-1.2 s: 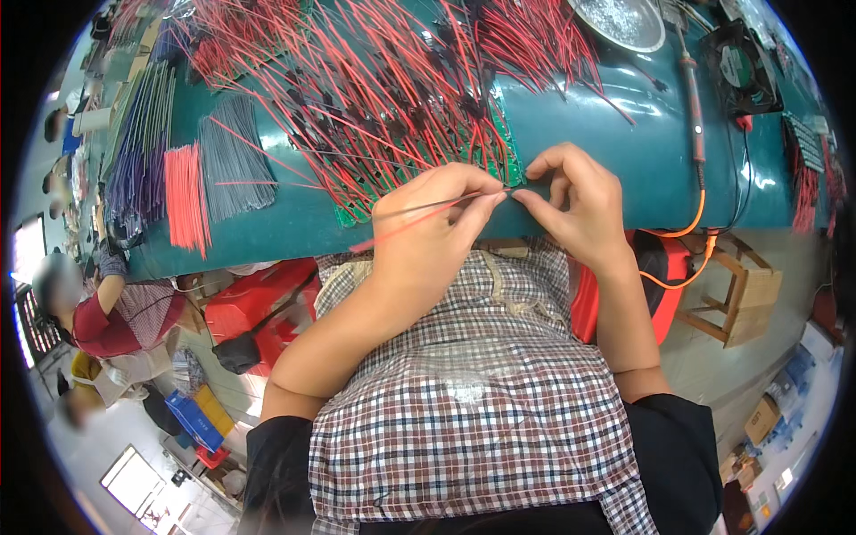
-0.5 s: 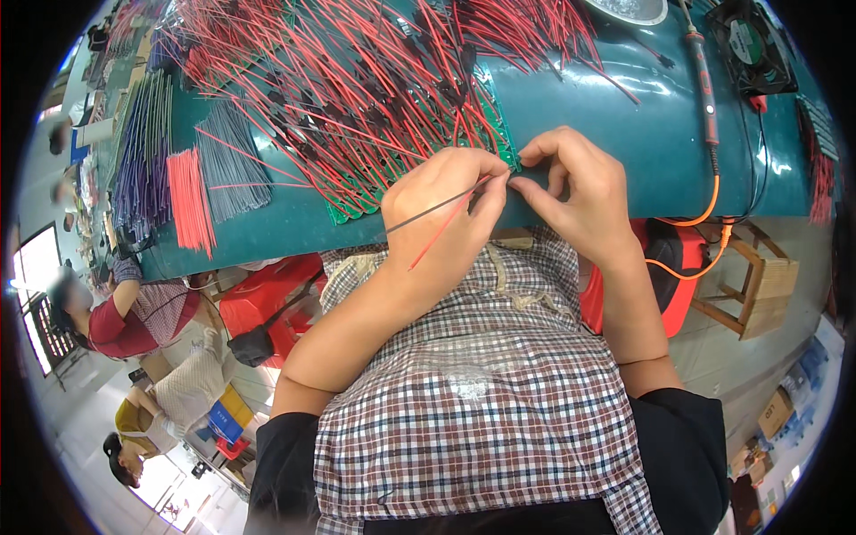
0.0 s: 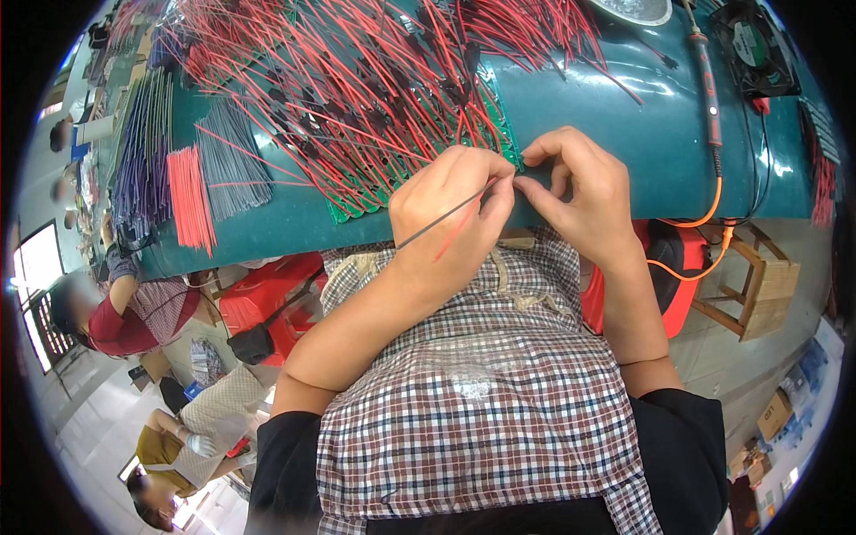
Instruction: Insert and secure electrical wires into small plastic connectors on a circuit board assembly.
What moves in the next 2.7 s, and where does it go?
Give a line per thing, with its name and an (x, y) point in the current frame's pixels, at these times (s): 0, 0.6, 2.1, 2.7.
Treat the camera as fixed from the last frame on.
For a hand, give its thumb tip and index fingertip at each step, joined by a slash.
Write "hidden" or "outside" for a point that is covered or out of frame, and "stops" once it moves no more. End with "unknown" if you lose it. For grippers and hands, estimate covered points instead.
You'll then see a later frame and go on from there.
green circuit board panel with red and black wires: (404, 134) (404, 134) (402, 121) outside
left hand: (503, 178)/(499, 171) (506, 167)/(496, 149) (366, 219)/(333, 170) (242, 52)/(226, 11)
right hand: (525, 184)/(533, 156) (526, 185)/(535, 149) (535, 172)/(541, 96) outside

